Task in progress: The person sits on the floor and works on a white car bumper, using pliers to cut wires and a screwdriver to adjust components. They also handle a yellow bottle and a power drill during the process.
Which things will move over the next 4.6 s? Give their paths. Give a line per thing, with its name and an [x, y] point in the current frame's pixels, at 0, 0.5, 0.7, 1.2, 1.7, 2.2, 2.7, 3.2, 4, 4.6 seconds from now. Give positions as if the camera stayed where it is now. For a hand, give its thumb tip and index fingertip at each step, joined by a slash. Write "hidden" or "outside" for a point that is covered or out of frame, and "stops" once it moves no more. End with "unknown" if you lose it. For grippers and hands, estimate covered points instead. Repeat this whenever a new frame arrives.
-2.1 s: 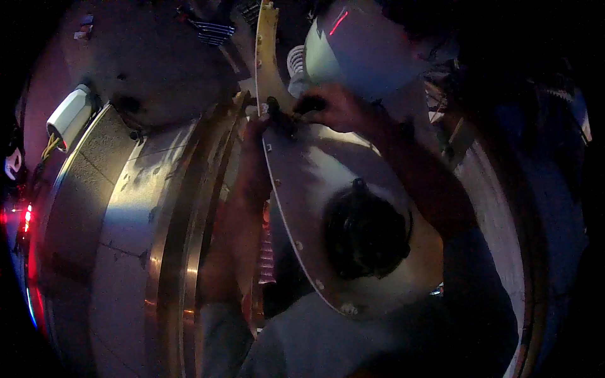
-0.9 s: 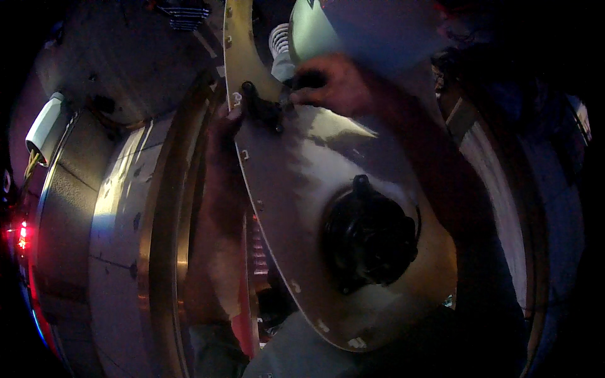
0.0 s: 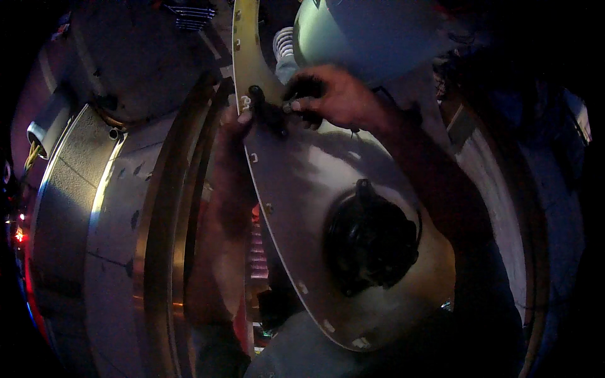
white plastic body panel with lights and wires: [320, 174] [321, 175] [320, 175] [318, 176] [318, 180] [318, 178] [321, 177] [356, 159] [364, 166] [350, 166]
left hand: [245, 114]/[268, 108] [246, 115]/[268, 107] [252, 111]/[268, 106] [248, 122]/[266, 104] [248, 130]/[262, 110] [246, 126]/[261, 104] [250, 122]/[267, 102] [266, 129]/[269, 115] [349, 131]/[342, 118] [331, 52]/[338, 29]
right hand: [292, 101]/[287, 87] [293, 111]/[293, 103] [297, 113]/[292, 99] [291, 111]/[291, 105] [290, 122]/[295, 117] [287, 113]/[283, 108] [284, 114]/[284, 109] [411, 93]/[406, 86] [424, 83]/[412, 81] [403, 93]/[391, 86]

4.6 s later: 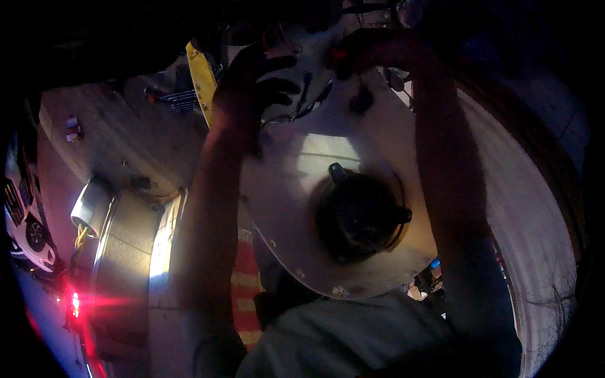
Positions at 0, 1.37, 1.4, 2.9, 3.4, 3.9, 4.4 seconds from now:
white plastic body panel with lights and wires: [331, 154] [336, 146] [338, 142] [367, 207] [372, 226] [407, 198] [405, 164]
left hand: [266, 69]/[269, 49] [289, 78]/[295, 58] [287, 76]/[295, 57] [327, 188]/[320, 181] [349, 216]/[344, 212] [407, 200]/[401, 195] [397, 183]/[394, 180]
right hand: [345, 70]/[338, 71] [343, 88]/[335, 82] [341, 89]/[334, 82] [401, 184]/[393, 152] [407, 219]/[406, 196] [432, 217]/[447, 198] [437, 165]/[451, 158]

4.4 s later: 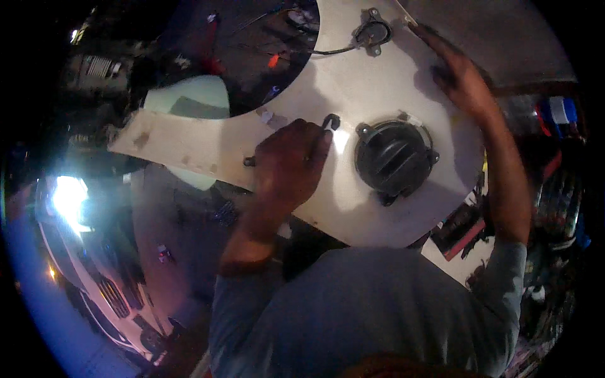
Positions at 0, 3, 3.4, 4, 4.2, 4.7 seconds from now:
white plastic body panel with lights and wires: [345, 109] [327, 146] [348, 87] [417, 43] [428, 59] [425, 53]
left hand: [328, 138]/[321, 138] [265, 229]/[268, 222] [251, 145]/[261, 133] [345, 22]/[337, 16] [372, 36]/[366, 33] [375, 38]/[373, 28]
right hand: [442, 75]/[426, 39] [460, 67]/[460, 46] [477, 91]/[488, 71] [484, 110]/[502, 104] [477, 120]/[488, 116] [474, 110]/[493, 105]

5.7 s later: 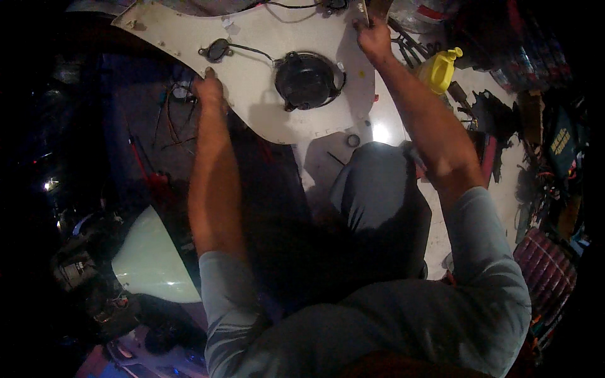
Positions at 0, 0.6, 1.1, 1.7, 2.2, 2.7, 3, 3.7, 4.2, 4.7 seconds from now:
white plastic body panel with lights and wires: [279, 47] [288, 75] [285, 75] [299, 76] [289, 76] [288, 79] [279, 80] [273, 83] [280, 76] [291, 79]
left hand: [211, 69]/[205, 69] [223, 97]/[219, 97] [224, 98]/[223, 95] [282, 98]/[274, 79] [267, 86]/[263, 77] [228, 80]/[229, 78] [218, 87]/[217, 85] [214, 88]/[213, 82] [227, 102]/[231, 104] [240, 106]/[229, 103]
right hand: [357, 22]/[360, 17] [353, 51]/[356, 43] [348, 57]/[357, 46] [357, 163]/[357, 155] [357, 143]/[358, 131] [381, 146]/[383, 137] [351, 168]/[350, 164] [359, 189]/[358, 183] [338, 136]/[338, 130] [396, 117]/[402, 115]

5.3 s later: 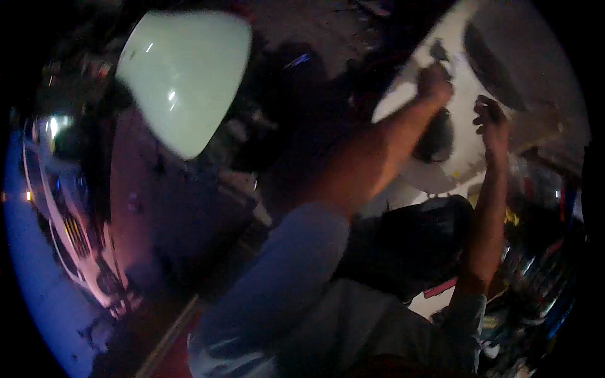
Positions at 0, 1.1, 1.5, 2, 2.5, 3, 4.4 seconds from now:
white plastic body panel with lights and wires: [454, 99] [472, 110] [463, 108] [465, 113] [462, 111] [459, 111] [460, 103]
right hand: [478, 106]/[477, 100] [465, 80]/[457, 77] [456, 76]/[452, 75] [460, 77]/[457, 74] [455, 77]/[452, 74] [464, 78]/[463, 74] [456, 80]/[449, 74]

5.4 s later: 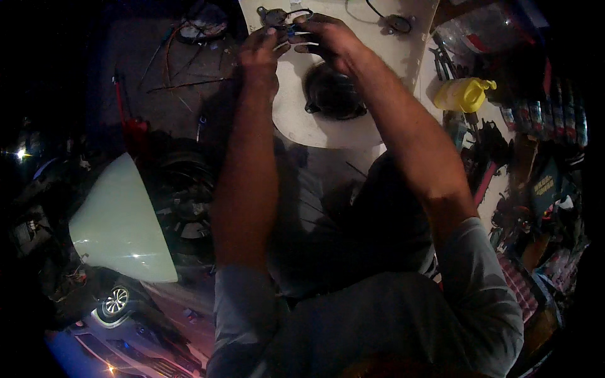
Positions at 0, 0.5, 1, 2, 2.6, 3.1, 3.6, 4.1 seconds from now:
left hand: [281, 44]/[279, 29] [246, 47]/[242, 44] [289, 38]/[291, 28] [252, 37]/[239, 28] [264, 24]/[257, 22] [249, 37]/[241, 37] [270, 53]/[250, 45] [262, 53]/[246, 45]
right hand: [300, 23]/[295, 24] [304, 34]/[301, 32] [306, 38]/[306, 36] [439, 117]/[439, 109] [365, 197]/[365, 190] [368, 197]/[366, 192] [428, 75]/[434, 71] [421, 74]/[422, 73]

